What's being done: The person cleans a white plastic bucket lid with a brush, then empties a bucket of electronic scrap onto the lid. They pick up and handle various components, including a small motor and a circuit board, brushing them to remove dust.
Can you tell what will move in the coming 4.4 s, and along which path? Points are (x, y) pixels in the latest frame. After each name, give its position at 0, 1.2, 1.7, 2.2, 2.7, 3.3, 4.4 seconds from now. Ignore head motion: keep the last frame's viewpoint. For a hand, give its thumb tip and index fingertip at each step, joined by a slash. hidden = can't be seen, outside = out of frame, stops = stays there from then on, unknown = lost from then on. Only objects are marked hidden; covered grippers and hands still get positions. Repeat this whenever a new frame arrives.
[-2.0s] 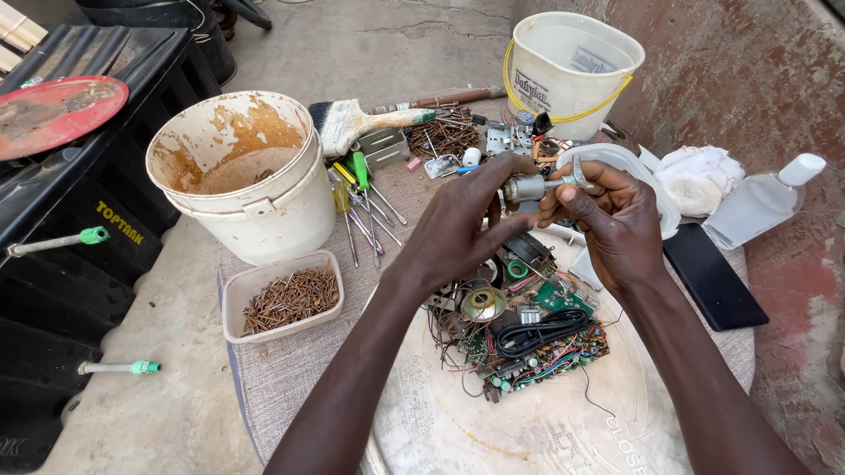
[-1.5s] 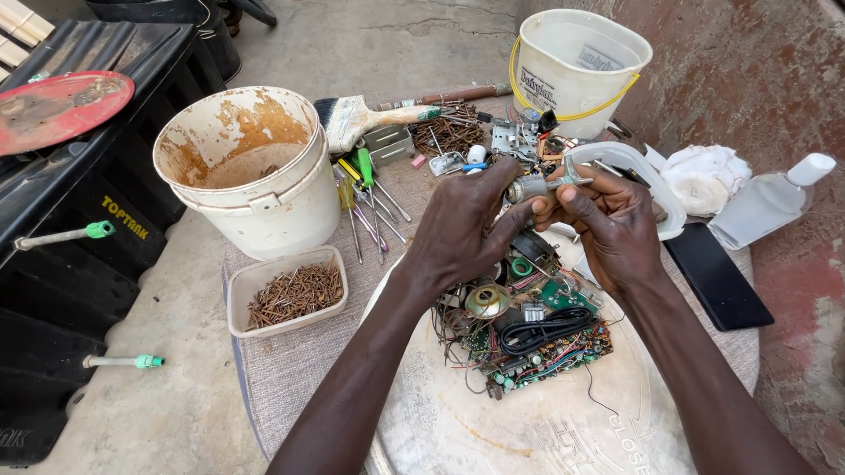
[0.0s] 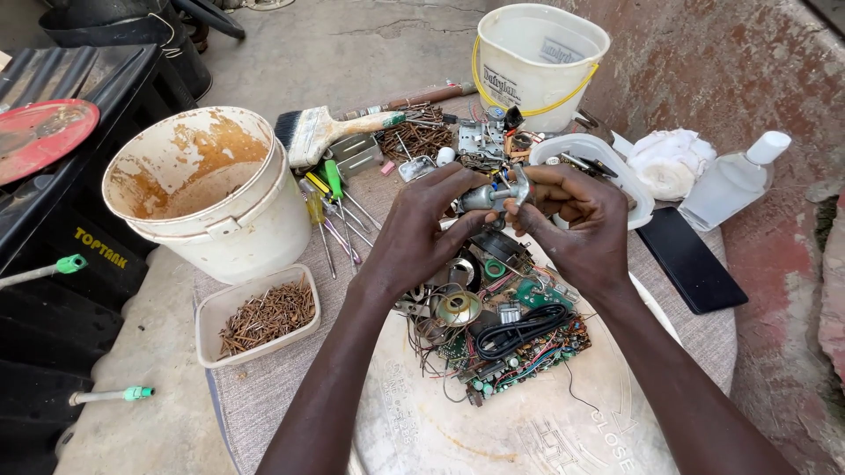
metal tap valve with handle: (491, 195) (491, 211) (494, 202) (495, 192) (496, 185) (507, 180) (507, 182)
left hand: (494, 209)/(498, 178) (486, 222)/(503, 202) (491, 215)/(505, 188) (480, 203)/(495, 179) (483, 206)/(491, 171) (505, 217)/(487, 141) (504, 210)/(497, 125)
right hand: (516, 202)/(513, 171) (510, 221)/(502, 195) (523, 176)/(505, 220) (535, 172)/(521, 206) (542, 168)/(514, 190) (558, 166)/(525, 184) (561, 167)/(526, 184)

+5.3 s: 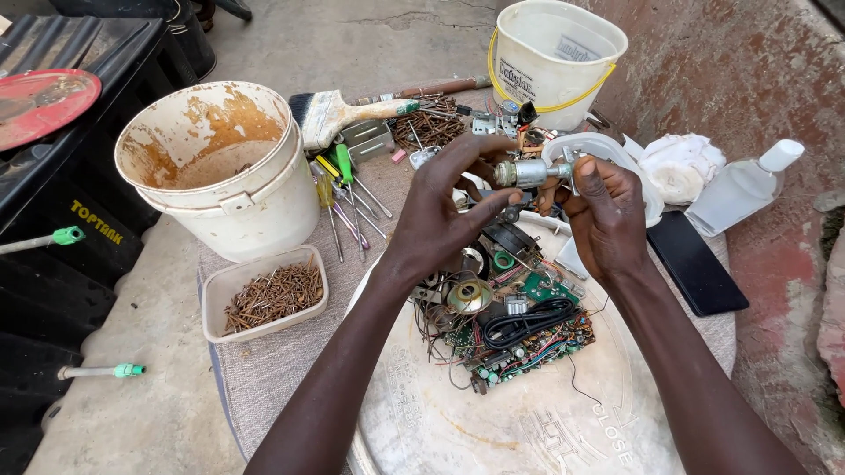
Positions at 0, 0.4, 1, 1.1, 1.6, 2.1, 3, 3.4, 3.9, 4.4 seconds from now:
metal tap valve with handle: (533, 173) (537, 182) (531, 178) (531, 176) (527, 175) (470, 155) (420, 191) (417, 190) (375, 174) (355, 168)
wide paintbrush with black bristles: (337, 115) (337, 115) (337, 115) (337, 115) (337, 115) (337, 115) (337, 115) (337, 115) (330, 101) (566, 176)
left hand: (520, 193)/(518, 133) (525, 205)/(523, 161) (514, 188)/(512, 150) (513, 186)/(512, 149) (518, 182)/(515, 146) (466, 123)/(480, 107) (430, 188)/(431, 204) (432, 196)/(423, 190) (391, 181)/(384, 172) (366, 163)/(362, 139)
right hand: (582, 163)/(548, 176) (540, 192)/(531, 152) (533, 193)/(536, 159) (532, 193)/(534, 159) (530, 193)/(535, 164) (599, 159)/(586, 142) (542, 106)/(532, 89) (384, 107)/(376, 100) (368, 97)/(365, 89) (681, 107)/(685, 111)

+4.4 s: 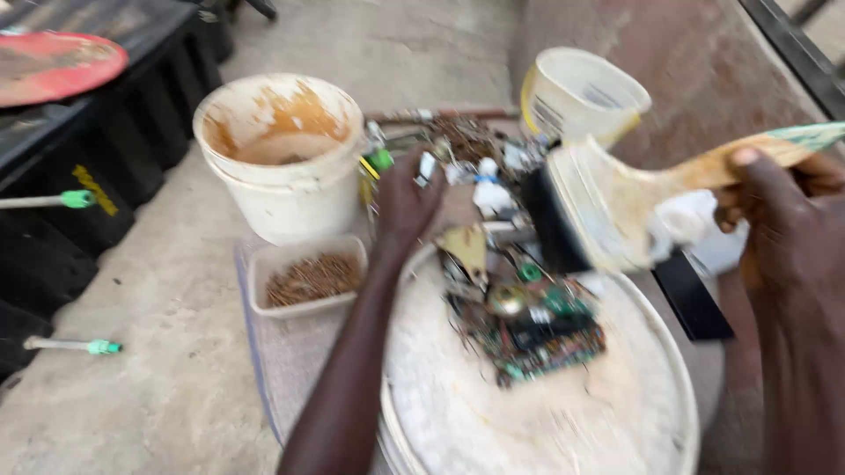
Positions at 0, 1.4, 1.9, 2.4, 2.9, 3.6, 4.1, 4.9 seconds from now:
metal tap valve with handle: (425, 169) (609, 287) (627, 277) (631, 287) (617, 283) (651, 295) (633, 301) (615, 291)
wide paintbrush with black bristles: (634, 198) (824, 390) (816, 379) (837, 393) (794, 395) outside (829, 387) (796, 318)
left hand: (438, 166)/(435, 144) (617, 298)/(629, 278) (651, 291)/(646, 269) (645, 293)/(634, 296) (628, 299)/(633, 265) (655, 303)/(671, 277) (650, 314)/(644, 294) (621, 264)/(636, 289)
right hand: (738, 154)/(738, 158) (764, 409)/(811, 440) (710, 383)/(762, 405) (779, 402)/(836, 380) (744, 408)/(771, 392) (780, 407)/(828, 387) (761, 397)/(802, 360) (784, 341)/(788, 333)

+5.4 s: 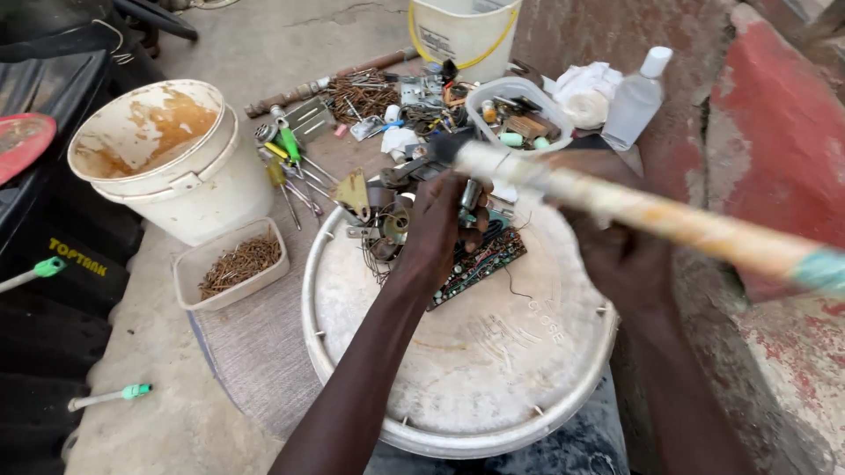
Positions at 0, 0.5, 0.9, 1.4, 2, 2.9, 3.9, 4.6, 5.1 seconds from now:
metal tap valve with handle: (469, 198) (469, 197) (458, 196) (488, 197) (481, 192) (475, 207) (479, 194) (483, 186) (476, 195)
wide paintbrush with black bristles: (554, 182) (558, 186) (631, 169) (616, 210) (609, 214) (594, 214) (645, 196) (664, 181) (579, 194)
left hand: (460, 174)/(490, 186) (463, 168)/(487, 178) (440, 173)/(469, 177) (482, 203)/(486, 183) (488, 200)/(490, 172) (488, 212)/(492, 200) (496, 205)/(472, 191) (497, 193)/(495, 170) (494, 181)/(503, 178)
right hand: (581, 190)/(576, 183) (560, 199)/(558, 174) (613, 198)/(662, 257) (593, 244)/(626, 272) (592, 255)/(652, 269) (580, 249)/(613, 260) (622, 227)/(639, 191) (631, 221)/(639, 232) (569, 211)/(573, 189)

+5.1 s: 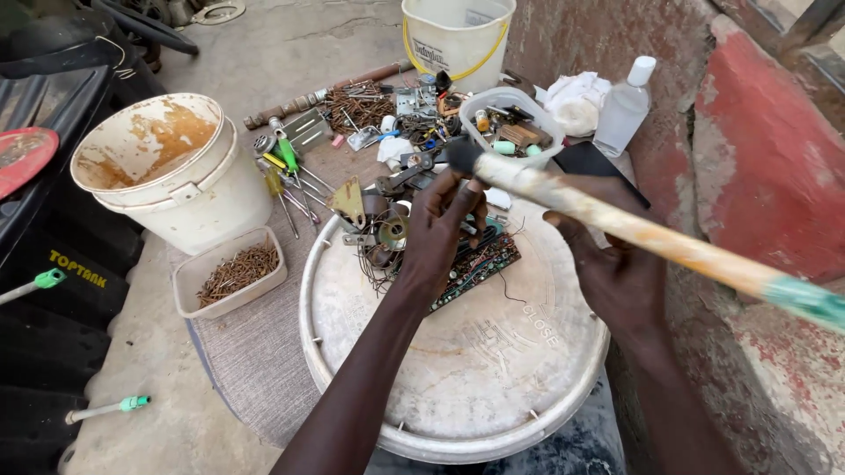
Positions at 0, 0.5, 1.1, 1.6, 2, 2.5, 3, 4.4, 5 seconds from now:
metal tap valve with handle: (462, 198) (449, 194) (437, 173) (448, 108) (467, 57) (461, 105) (468, 102) (467, 116) (466, 115)
wide paintbrush with black bristles: (561, 195) (547, 183) (527, 259) (517, 259) stops
left hand: (479, 184)/(489, 181) (442, 172)/(468, 171) (420, 172)/(440, 153) (445, 133)/(434, 91) (461, 73)/(445, 14) (446, 87)/(453, 65) (453, 95)/(456, 70) (456, 106)/(455, 88) (457, 106)/(454, 88)
right hand: (553, 212)/(556, 190) (519, 197)/(539, 178) (529, 263)/(551, 269) (472, 140)/(469, 103) (450, 84)/(455, 58) (463, 118)/(457, 112) (462, 114)/(467, 84) (455, 131)/(471, 103) (449, 135)/(469, 93)

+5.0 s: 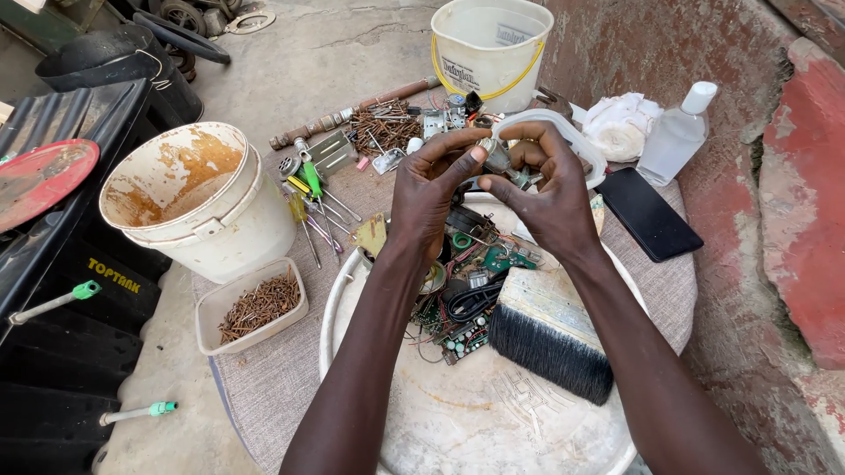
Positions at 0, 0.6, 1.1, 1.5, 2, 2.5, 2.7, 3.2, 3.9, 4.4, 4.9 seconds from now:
metal tap valve with handle: (499, 158) (498, 158) (513, 135) (530, 143) (533, 145) (527, 141) (531, 145) (532, 142) (529, 144) (522, 138) (525, 136)
left hand: (490, 151)/(487, 129) (491, 151)/(487, 133) (520, 157)/(527, 144) (514, 166)/(514, 142) (517, 161)/(527, 161) (514, 162)/(524, 164) (518, 163)/(518, 153) (523, 167)/(527, 162) (525, 166)/(536, 176) (518, 159)/(532, 155) (521, 159)/(537, 157)
right hand: (480, 178)/(503, 133) (492, 158)/(483, 156) (520, 139)/(513, 122) (515, 145)/(519, 137) (524, 142)/(519, 143) (518, 145)/(508, 142) (516, 145)/(515, 145) (516, 142)/(519, 151) (542, 139)/(533, 100) (540, 133)/(537, 120) (522, 141)/(505, 136)

